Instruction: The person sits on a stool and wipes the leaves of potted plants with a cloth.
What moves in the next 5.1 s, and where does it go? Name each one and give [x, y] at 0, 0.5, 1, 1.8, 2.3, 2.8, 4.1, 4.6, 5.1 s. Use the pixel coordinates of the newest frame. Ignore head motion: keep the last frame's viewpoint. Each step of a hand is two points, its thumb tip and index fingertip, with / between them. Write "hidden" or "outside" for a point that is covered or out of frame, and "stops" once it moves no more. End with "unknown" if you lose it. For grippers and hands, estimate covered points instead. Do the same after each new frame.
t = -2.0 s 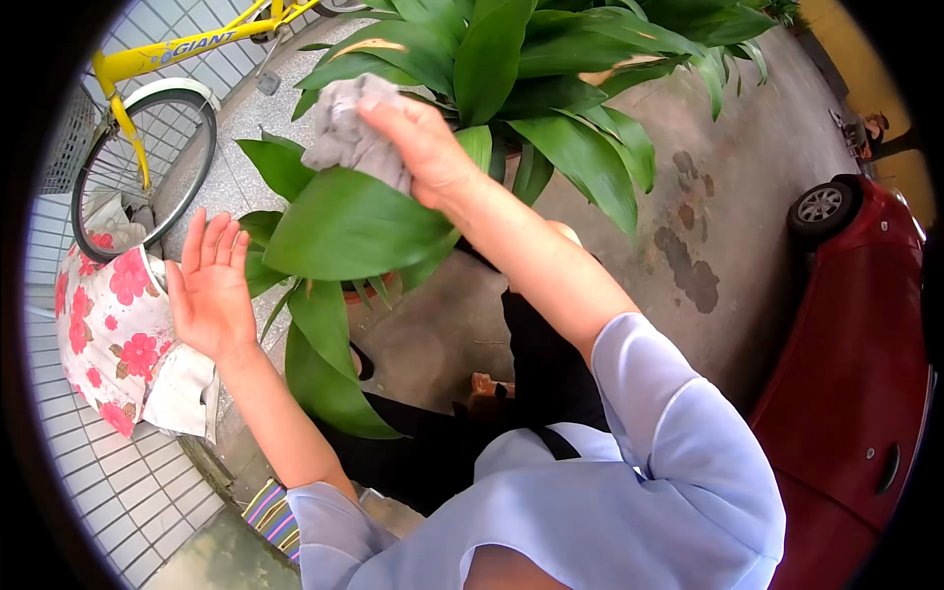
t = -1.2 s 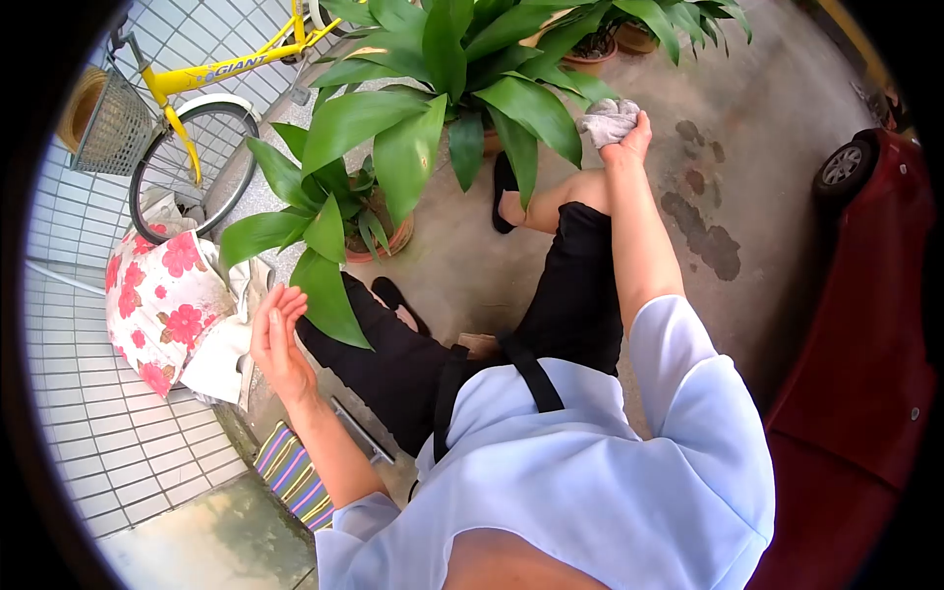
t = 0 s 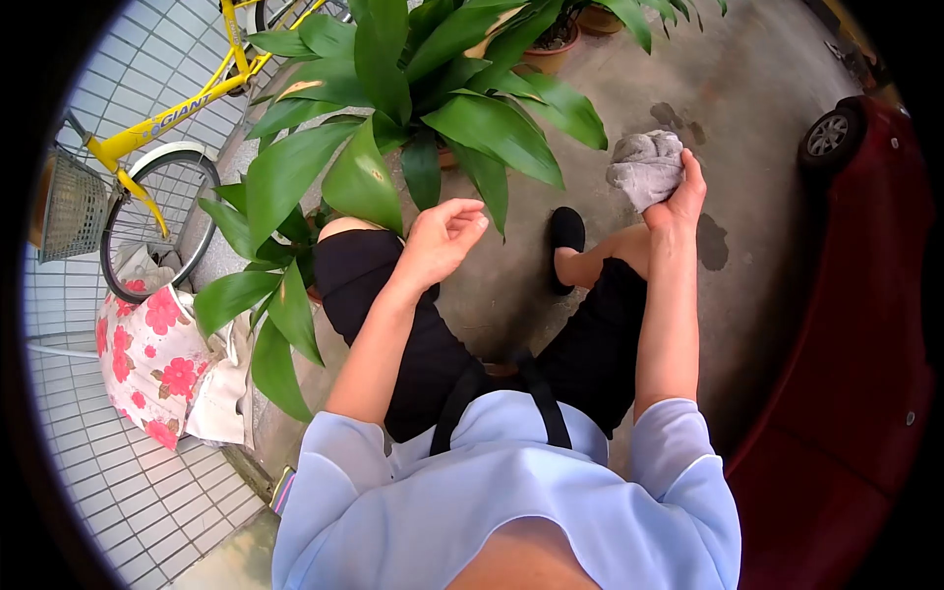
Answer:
grey cloth: [645, 168] [578, 177] [470, 225] [456, 226] [449, 226] hidden [529, 228] [447, 227] [419, 162]
left hand: [482, 224]/[480, 210] [432, 178]/[422, 183] [429, 188]/[435, 189] [441, 221]/[444, 226] [435, 232]/[439, 236] [449, 232]/[458, 242] [498, 181]/[487, 176] [451, 252]/[463, 248] [442, 259]/[456, 255]
right hand: [684, 149]/[663, 137] [609, 200]/[589, 142] [459, 221]/[466, 212] [417, 160]/[424, 152] [443, 210]/[442, 221] [440, 168]/[433, 174] [531, 216]/[530, 211] [451, 260]/[459, 244] [418, 182]/[427, 177]

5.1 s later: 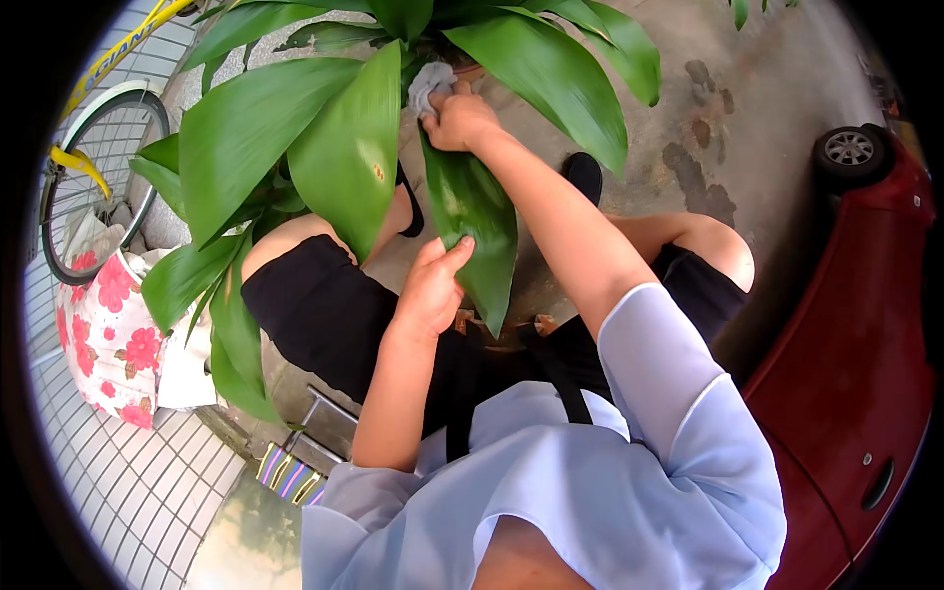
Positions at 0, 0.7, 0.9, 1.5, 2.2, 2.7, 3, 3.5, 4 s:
grey cloth: [429, 88] [511, 227] [476, 215] [538, 234] [530, 251] [523, 265] [525, 286] [524, 320] [536, 300]
left hand: [468, 238]/[484, 231] [471, 260]/[482, 238] [474, 257]/[486, 240] [466, 256]/[484, 243] [492, 248]/[510, 255] [487, 254]/[497, 297] [492, 252]/[474, 266] [504, 251]/[522, 237] [498, 253]/[498, 259]
right hand: [427, 117]/[436, 109] [517, 255]/[517, 250] [481, 250]/[486, 234] [543, 199]/[529, 211] [481, 130]/[465, 121] [500, 257]/[487, 222] [509, 276]/[500, 229] [517, 298]/[510, 266] [532, 311]/[536, 277]

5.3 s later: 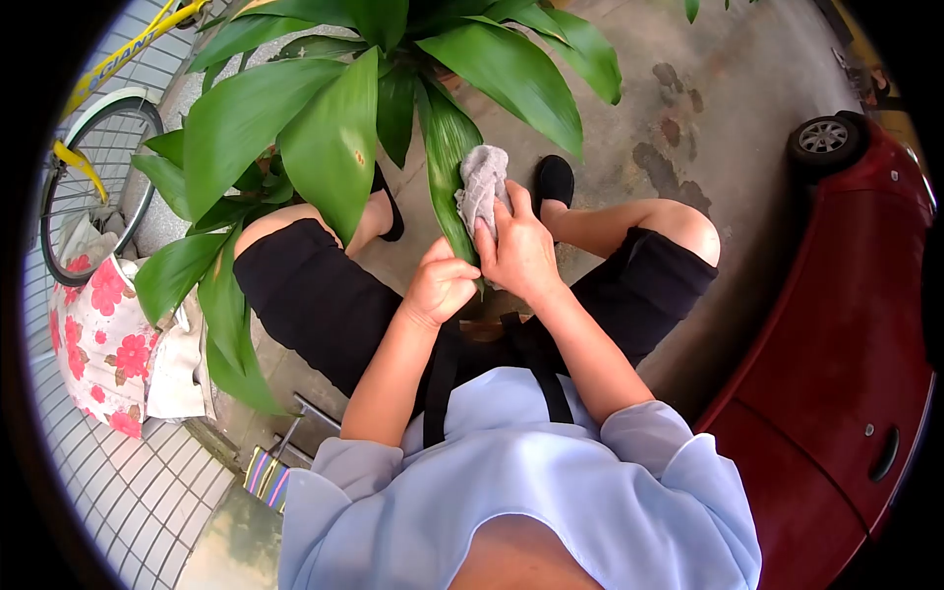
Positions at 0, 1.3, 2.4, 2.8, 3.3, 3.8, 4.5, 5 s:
grey cloth: [482, 189] [449, 236] [452, 225] [472, 273] [519, 263] [519, 249] [500, 244] [509, 293]
left hand: [471, 271]/[486, 217] [395, 214]/[468, 198] [406, 215]/[474, 201] [429, 214]/[481, 200] [501, 249]/[491, 213] [502, 257]/[496, 244] [487, 255]/[488, 240] [495, 289]/[502, 274]
right hand: [480, 227]/[494, 201] [468, 285]/[466, 261] [469, 266]/[472, 243] [490, 311]/[492, 293] [525, 265]/[516, 261] [542, 261]/[537, 241] [531, 281]/[547, 217] [517, 289]/[534, 275]

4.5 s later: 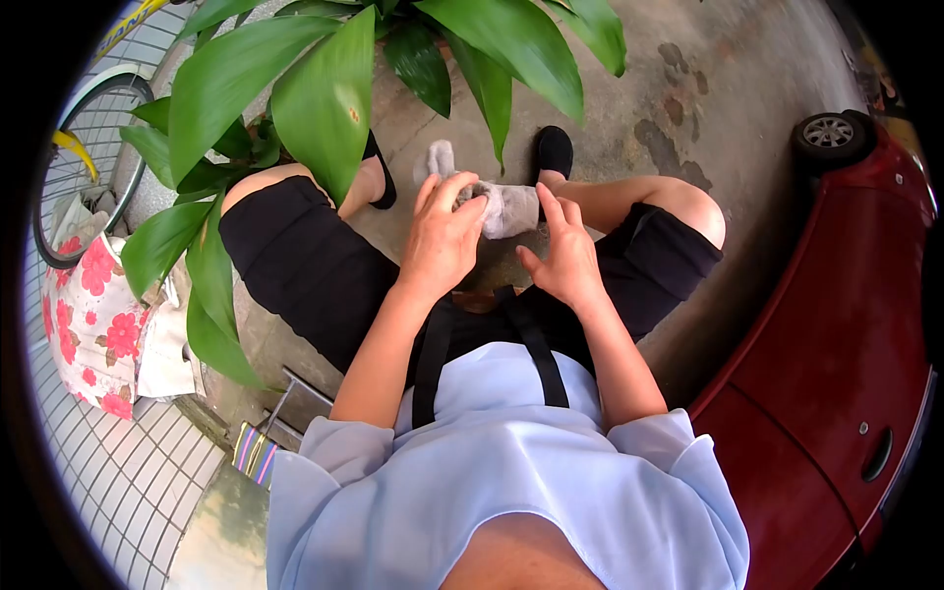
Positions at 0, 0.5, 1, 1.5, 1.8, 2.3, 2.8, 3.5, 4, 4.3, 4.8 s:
grey cloth: [494, 206] [503, 258] [498, 233] [503, 220] [560, 244] [505, 187] [490, 182] [457, 220] [542, 195] [660, 137] [643, 60]
left hand: [480, 217]/[482, 202] [488, 253]/[496, 237] [456, 240]/[469, 215] [456, 251]/[465, 223] [494, 268]/[493, 246] [431, 195]/[422, 217] [435, 158]/[481, 157] [434, 175]/[447, 196] [578, 260]/[578, 235] [506, 49]/[507, 60] [464, 15]/[476, 16]
right hand: [526, 248]/[545, 181] [512, 255]/[530, 239] [535, 246]/[540, 225] [573, 247]/[569, 226] [617, 244]/[604, 225] [591, 165]/[595, 159] [472, 264]/[461, 229] [508, 232]/[493, 224] [625, 191]/[560, 166] [692, 162]/[656, 113] [694, 58]/[655, 41]

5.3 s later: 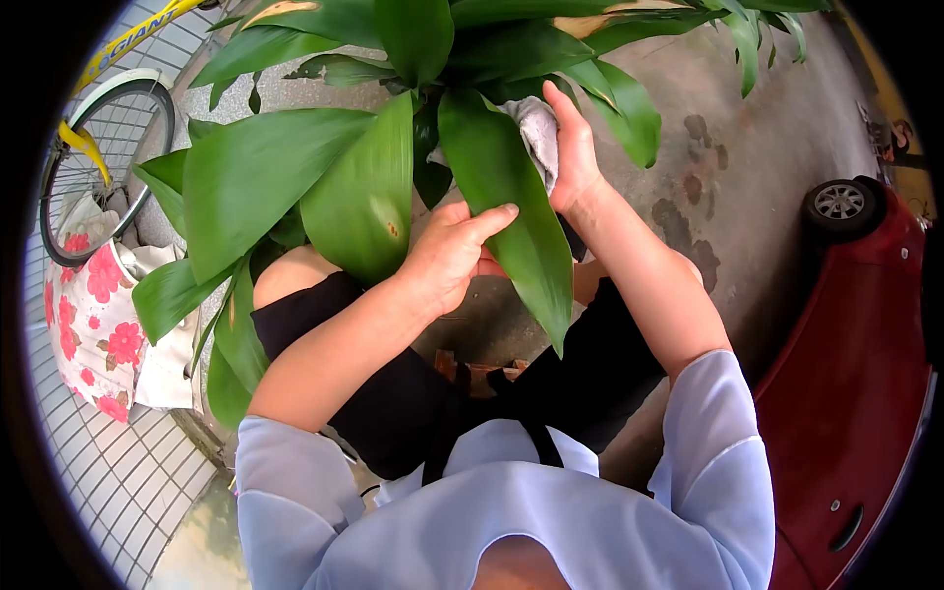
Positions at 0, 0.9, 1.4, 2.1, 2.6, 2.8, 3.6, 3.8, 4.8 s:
grey cloth: [534, 136] [583, 158] [462, 183] [490, 199] [517, 288] [517, 321] [527, 156] [508, 134] [573, 219]
left hand: [518, 209]/[529, 215] [521, 215]/[531, 235] [522, 248]/[535, 240] [501, 243]/[517, 233] [479, 190]/[515, 196] [501, 192]/[525, 188] [528, 263]/[532, 259] [524, 265]/[527, 264] [550, 278]/[545, 280]
right hand: [549, 84]/[496, 102] [595, 132]/[577, 118] [480, 193]/[471, 183] [516, 224]/[498, 227] [552, 362]/[537, 294] [551, 367]/[539, 324] [538, 104]/[497, 126] [523, 82]/[479, 104] [544, 227]/[529, 183]

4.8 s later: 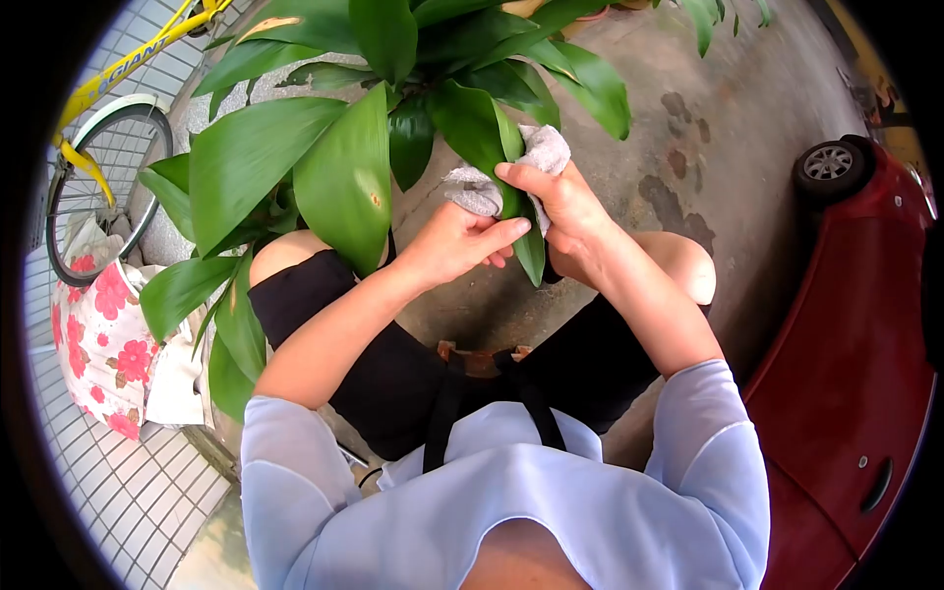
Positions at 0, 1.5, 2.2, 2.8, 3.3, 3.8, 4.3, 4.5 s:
grey cloth: [531, 162] [403, 183] [400, 160] [526, 258] [530, 157] [401, 232] [397, 162] [421, 124]
left hand: [520, 223]/[518, 230] [430, 249]/[437, 210] [398, 226]/[412, 192] [378, 181]/[401, 153] [427, 194]/[417, 206] [354, 144]/[407, 159] [332, 154]/[378, 138] [350, 156]/[413, 149]
right hand: [504, 170]/[489, 138] [415, 228]/[399, 185] [409, 180]/[397, 178] [538, 184]/[518, 214] [492, 194]/[493, 149] [396, 296]/[389, 242] [370, 217]/[382, 166] [392, 113]/[404, 124]

